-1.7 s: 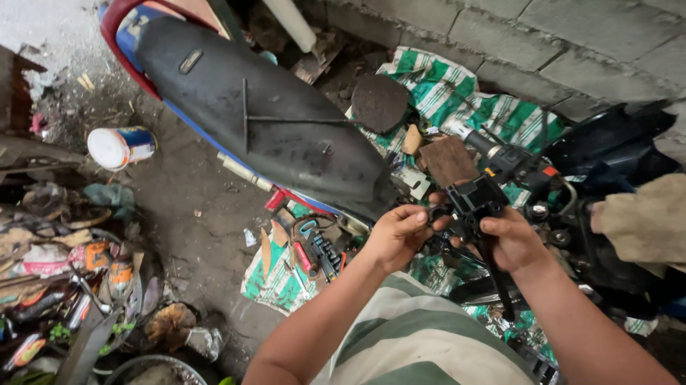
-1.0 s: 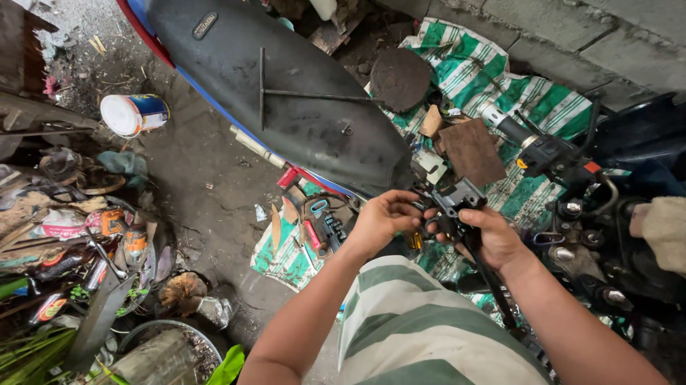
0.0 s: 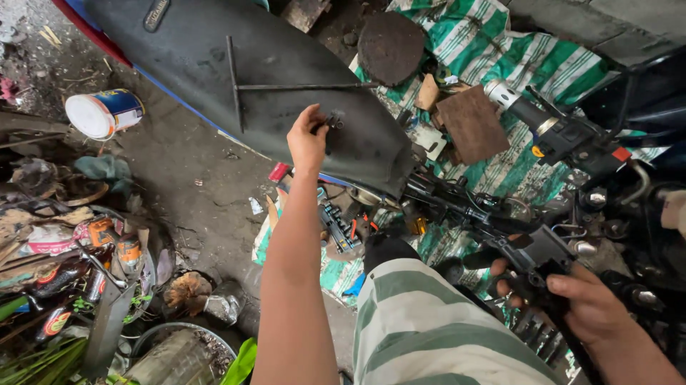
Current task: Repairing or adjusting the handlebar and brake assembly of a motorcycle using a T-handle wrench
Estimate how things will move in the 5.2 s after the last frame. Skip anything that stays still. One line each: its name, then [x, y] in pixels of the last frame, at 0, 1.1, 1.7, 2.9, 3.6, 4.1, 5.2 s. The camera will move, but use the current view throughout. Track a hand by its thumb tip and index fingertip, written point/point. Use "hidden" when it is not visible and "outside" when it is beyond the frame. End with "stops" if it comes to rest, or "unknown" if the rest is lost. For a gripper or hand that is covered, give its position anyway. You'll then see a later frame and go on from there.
black brake master cylinder with lever: [539, 263] [617, 282] outside outside outside outside outside
left hand: [324, 129]/[319, 106] [581, 334]/[583, 261] [615, 346]/[635, 294] outside outside outside outside
right hand: [551, 282]/[512, 244] [624, 319]/[586, 258] outside outside outside outside outside

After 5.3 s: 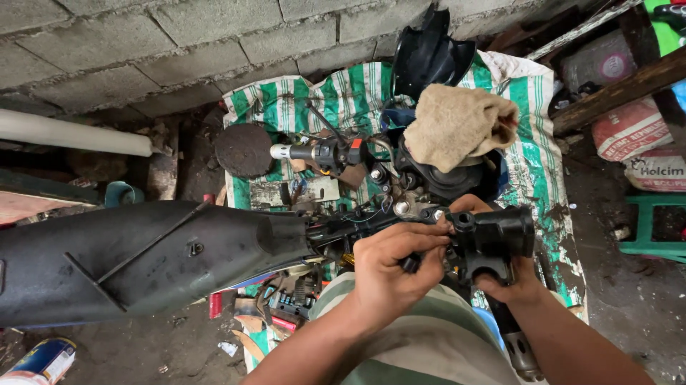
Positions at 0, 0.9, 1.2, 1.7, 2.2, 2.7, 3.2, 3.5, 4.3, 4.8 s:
black brake master cylinder with lever: [493, 237] [493, 216] [502, 218] [548, 188] [529, 206] [503, 222] [497, 223] [493, 223] [492, 220] [489, 218]
small black clamp bracket: [412, 263] [404, 251] [405, 251] [399, 235] [400, 242] [426, 251] [428, 249] [429, 249] [435, 249] [439, 240]
left hand: [442, 245]/[447, 243] [440, 233]/[449, 231] [436, 232]/[446, 233] [424, 231]/[428, 224] [417, 242]/[421, 243] [435, 257]/[446, 248] [437, 256]/[447, 242] [433, 255]/[447, 238] [444, 252]/[455, 242] [456, 240]/[453, 239]
right hand: [485, 278]/[455, 231] [520, 247]/[462, 217] [548, 217]/[485, 223] [583, 209]/[514, 190] [514, 234]/[522, 225] [498, 253]/[513, 247] [499, 255]/[503, 228] [508, 264]/[508, 244] [512, 264]/[498, 236] [518, 264]/[497, 228]

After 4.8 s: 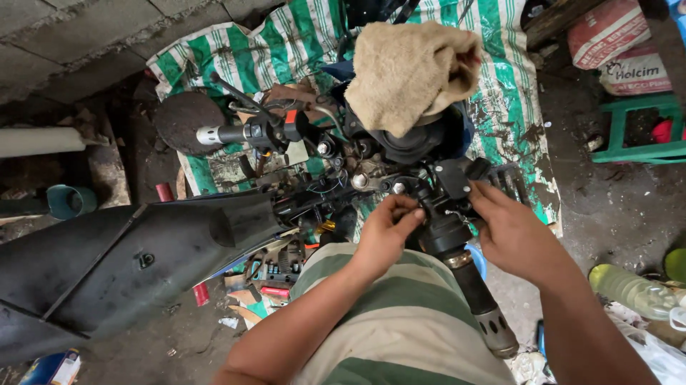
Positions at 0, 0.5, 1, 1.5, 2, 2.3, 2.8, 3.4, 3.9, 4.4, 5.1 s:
black brake master cylinder with lever: [454, 180] [458, 179] [463, 186] [492, 178] [483, 185] [472, 184] [462, 182] [464, 184] [462, 182] [457, 180] [455, 186]
small black clamp bracket: [401, 214] [397, 216] [394, 217] [390, 219] [396, 219] [400, 219] [407, 219] [419, 217] [420, 215] [421, 210] [424, 207]
left hand: [420, 212]/[417, 210] [419, 211]/[424, 210] [403, 229]/[412, 206] [391, 226]/[399, 212] [421, 219]/[432, 208] [404, 223]/[425, 204] [406, 224]/[408, 207] [417, 216]/[418, 207] stops
right hand: [488, 227]/[464, 189] [473, 231]/[462, 202] [457, 246]/[471, 212] [484, 251]/[495, 211] [470, 254]/[484, 206] [454, 252]/[474, 200] [433, 249]/[463, 207] [433, 257]/[465, 206] [429, 257]/[462, 206] [448, 260]/[468, 203] [487, 234]/[462, 193]

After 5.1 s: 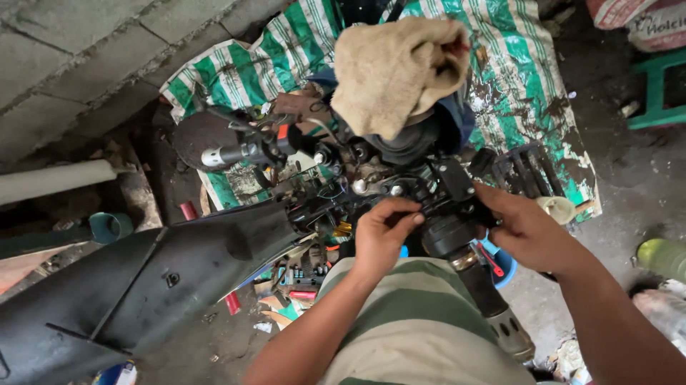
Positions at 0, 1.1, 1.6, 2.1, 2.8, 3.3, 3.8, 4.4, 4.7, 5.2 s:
small black clamp bracket: [424, 206] [423, 211] [423, 208] [420, 203] [423, 202] [426, 199] [431, 201] [434, 199] [438, 198] [439, 194]
left hand: [421, 216]/[418, 209] [423, 222]/[415, 218] [421, 221]/[414, 217] [418, 216]/[418, 210] [420, 218]/[418, 208] [423, 216]/[420, 209] [430, 216]/[428, 209] [432, 213]/[429, 204] [434, 215]/[433, 205] [433, 213]/[436, 204]
right hand: [494, 229]/[463, 188] [476, 221]/[460, 187] [477, 222]/[459, 194] [474, 208]/[455, 191] [470, 218]/[459, 208] [436, 251]/[447, 189] [435, 251]/[464, 196] [418, 228]/[460, 196] [428, 218]/[456, 193] [433, 214]/[465, 197]

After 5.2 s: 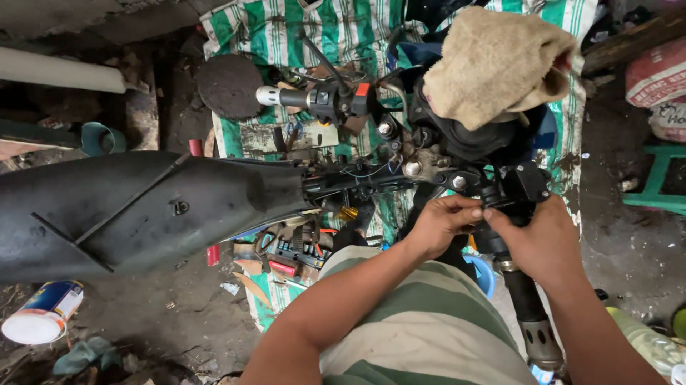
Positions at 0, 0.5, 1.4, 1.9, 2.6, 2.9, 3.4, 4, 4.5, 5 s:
small metal bolt: [179, 207] [179, 207] [179, 207] [184, 202] hidden hidden hidden [472, 205] [471, 210] [476, 205]
left hand: [480, 212]/[481, 205] [488, 208]/[477, 200] [193, 211]/[178, 197] [193, 206]/[185, 195] [177, 211]/[172, 208] [168, 212]/[163, 205] [397, 214]/[404, 203] [468, 208]/[474, 201] [473, 213]/[474, 206] [476, 210]/[479, 199]

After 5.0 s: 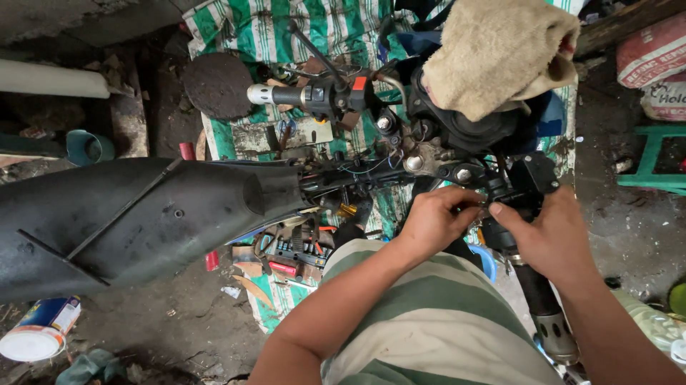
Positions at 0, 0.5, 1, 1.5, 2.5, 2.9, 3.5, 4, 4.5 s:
right hand: [498, 207]/[528, 198] [495, 205]/[516, 181] [503, 205]/[514, 178] [502, 206]/[519, 181] [500, 206]/[518, 185] [500, 207]/[515, 187] [503, 204]/[523, 186] [535, 192]/[540, 195] [531, 192]/[536, 193]

